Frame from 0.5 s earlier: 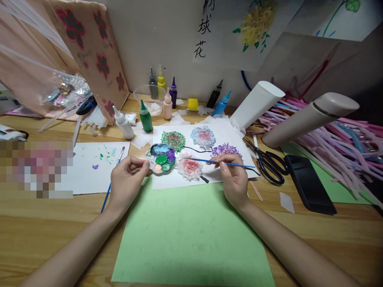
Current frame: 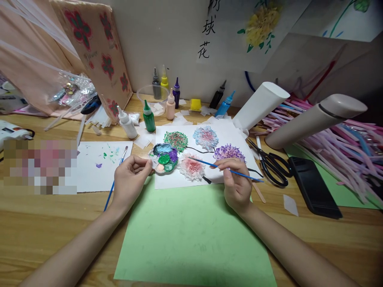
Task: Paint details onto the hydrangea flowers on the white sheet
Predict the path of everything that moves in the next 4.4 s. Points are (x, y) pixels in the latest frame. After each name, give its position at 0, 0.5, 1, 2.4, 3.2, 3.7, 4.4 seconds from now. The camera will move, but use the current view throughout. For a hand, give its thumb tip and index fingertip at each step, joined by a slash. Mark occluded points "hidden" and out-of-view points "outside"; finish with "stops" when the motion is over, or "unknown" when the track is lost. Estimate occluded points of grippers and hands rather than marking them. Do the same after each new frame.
thin blue paintbrush: (223, 168) (221, 171) (223, 168) (212, 181) (178, 109) (186, 96) (124, 195)
blue paintbrush with wide flat bristles: (115, 180) (115, 180) (115, 180) (115, 180) (115, 180) (115, 180) (107, 181)
flower-shaped paint palette: (163, 159) (164, 160) (163, 164) (153, 163) (155, 165) (156, 165) (155, 161)
left hand: (154, 161)/(148, 164) (154, 162)/(148, 167) (153, 166)/(147, 171) (144, 169)/(137, 171) (146, 173)/(141, 176) (147, 173)/(143, 176) (98, 191)/(97, 201)
right hand: (225, 170)/(218, 169) (221, 172)/(215, 170) (227, 168)/(218, 168) (210, 182)/(200, 180) (171, 98)/(173, 110) (173, 89)/(173, 104) (104, 199)/(110, 196)

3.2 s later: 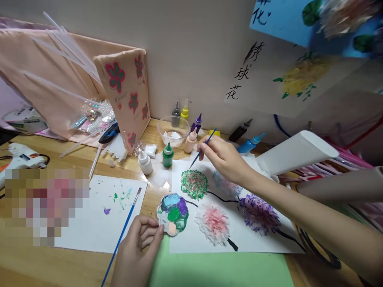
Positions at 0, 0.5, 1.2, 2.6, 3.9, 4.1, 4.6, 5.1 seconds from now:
thin blue paintbrush: (202, 149) (216, 142) (130, 262) (123, 226) stops
blue paintbrush with wide flat bristles: (121, 236) (121, 236) (117, 234) (209, 148) (210, 141) (206, 144) (206, 147) (204, 146)
left hand: (163, 229)/(155, 227) (164, 230)/(158, 228) (106, 251)/(103, 266) (194, 259)/(182, 267) (172, 189)/(172, 211) (173, 190)/(172, 211) (180, 190)/(178, 211) (174, 190)/(170, 210)
right hand: (200, 144)/(200, 156) (209, 143)/(204, 155) outside/(122, 274) (207, 145)/(202, 157) (208, 134)/(205, 146) (205, 136)/(203, 148) (205, 133)/(205, 147) (203, 138)/(203, 148)

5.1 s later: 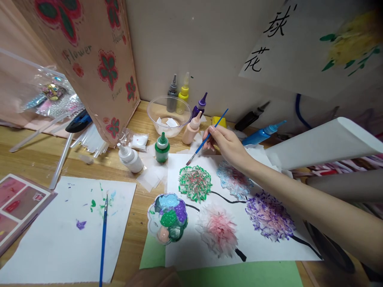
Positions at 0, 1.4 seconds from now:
left hand: (170, 191)/(165, 213) (186, 205)/(189, 225)

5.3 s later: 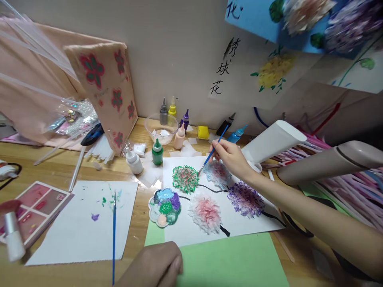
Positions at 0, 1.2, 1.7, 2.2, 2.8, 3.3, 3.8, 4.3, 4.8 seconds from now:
thin blue paintbrush: (114, 238) (114, 238) (114, 233) (110, 236) (254, 188) (244, 192) (204, 211) (256, 201) (237, 199)
blue paintbrush with wide flat bristles: (214, 148) (90, 255) (91, 246) stops
flower-shaped paint palette: (165, 207) (165, 207) (165, 207) (165, 207) (165, 207) (166, 206) (169, 207) (171, 208) (172, 211)
left hand: (174, 260)/(172, 282) (41, 203)/(54, 215) (59, 208)/(68, 221) (36, 207)/(55, 214) (144, 220)/(141, 236) (153, 212)/(147, 226) (155, 216)/(150, 228) (158, 220)/(152, 229) (157, 221)/(151, 231)
right hand: (212, 140)/(210, 151) (79, 275)/(72, 272) outside outside (285, 203)/(267, 204) (274, 196)/(263, 199) (218, 223)/(210, 227) (278, 211)/(263, 211) (249, 208)/(242, 212)

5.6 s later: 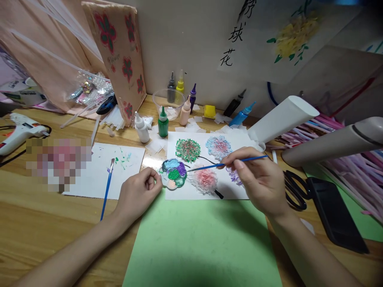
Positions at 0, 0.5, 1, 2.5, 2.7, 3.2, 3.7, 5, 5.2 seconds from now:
thin blue paintbrush: (226, 164) (218, 167) (222, 158) (225, 159) (228, 158) (237, 158) (232, 163) (207, 182) (211, 180)
right hand: (234, 161)/(225, 164) (224, 166)/(216, 168) (229, 156)/(222, 159) (231, 157)/(223, 160) (234, 155)/(226, 158) (238, 157)/(230, 159) (236, 166)/(226, 166) (216, 184)/(207, 186) (216, 183)/(207, 184)

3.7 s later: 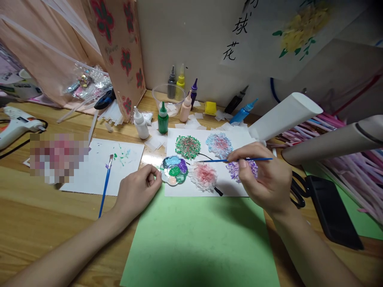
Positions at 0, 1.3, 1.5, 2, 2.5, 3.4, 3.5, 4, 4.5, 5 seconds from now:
thin blue paintbrush: (233, 160) (207, 179) (212, 177) (253, 162) (249, 162) (219, 163) (218, 163) (221, 161) (220, 161) (210, 171)
flower-shaped paint palette: (174, 171) (174, 171) (174, 170) (174, 170) (174, 170) (163, 168) stops
left hand: (158, 175)/(155, 180) (159, 175)/(156, 180) (159, 174)/(156, 179) (158, 172)/(153, 180) (160, 173)/(156, 181) (168, 195)/(169, 196) (173, 202)/(179, 195) stops
right hand: (237, 163)/(227, 163) (217, 181)/(207, 183) (217, 180)/(207, 182) (262, 160)/(252, 165) (254, 161)/(245, 164) (229, 163)/(221, 166) (227, 164)/(219, 166) (230, 160)/(221, 162) (229, 159)/(221, 162) (222, 173)/(212, 173)

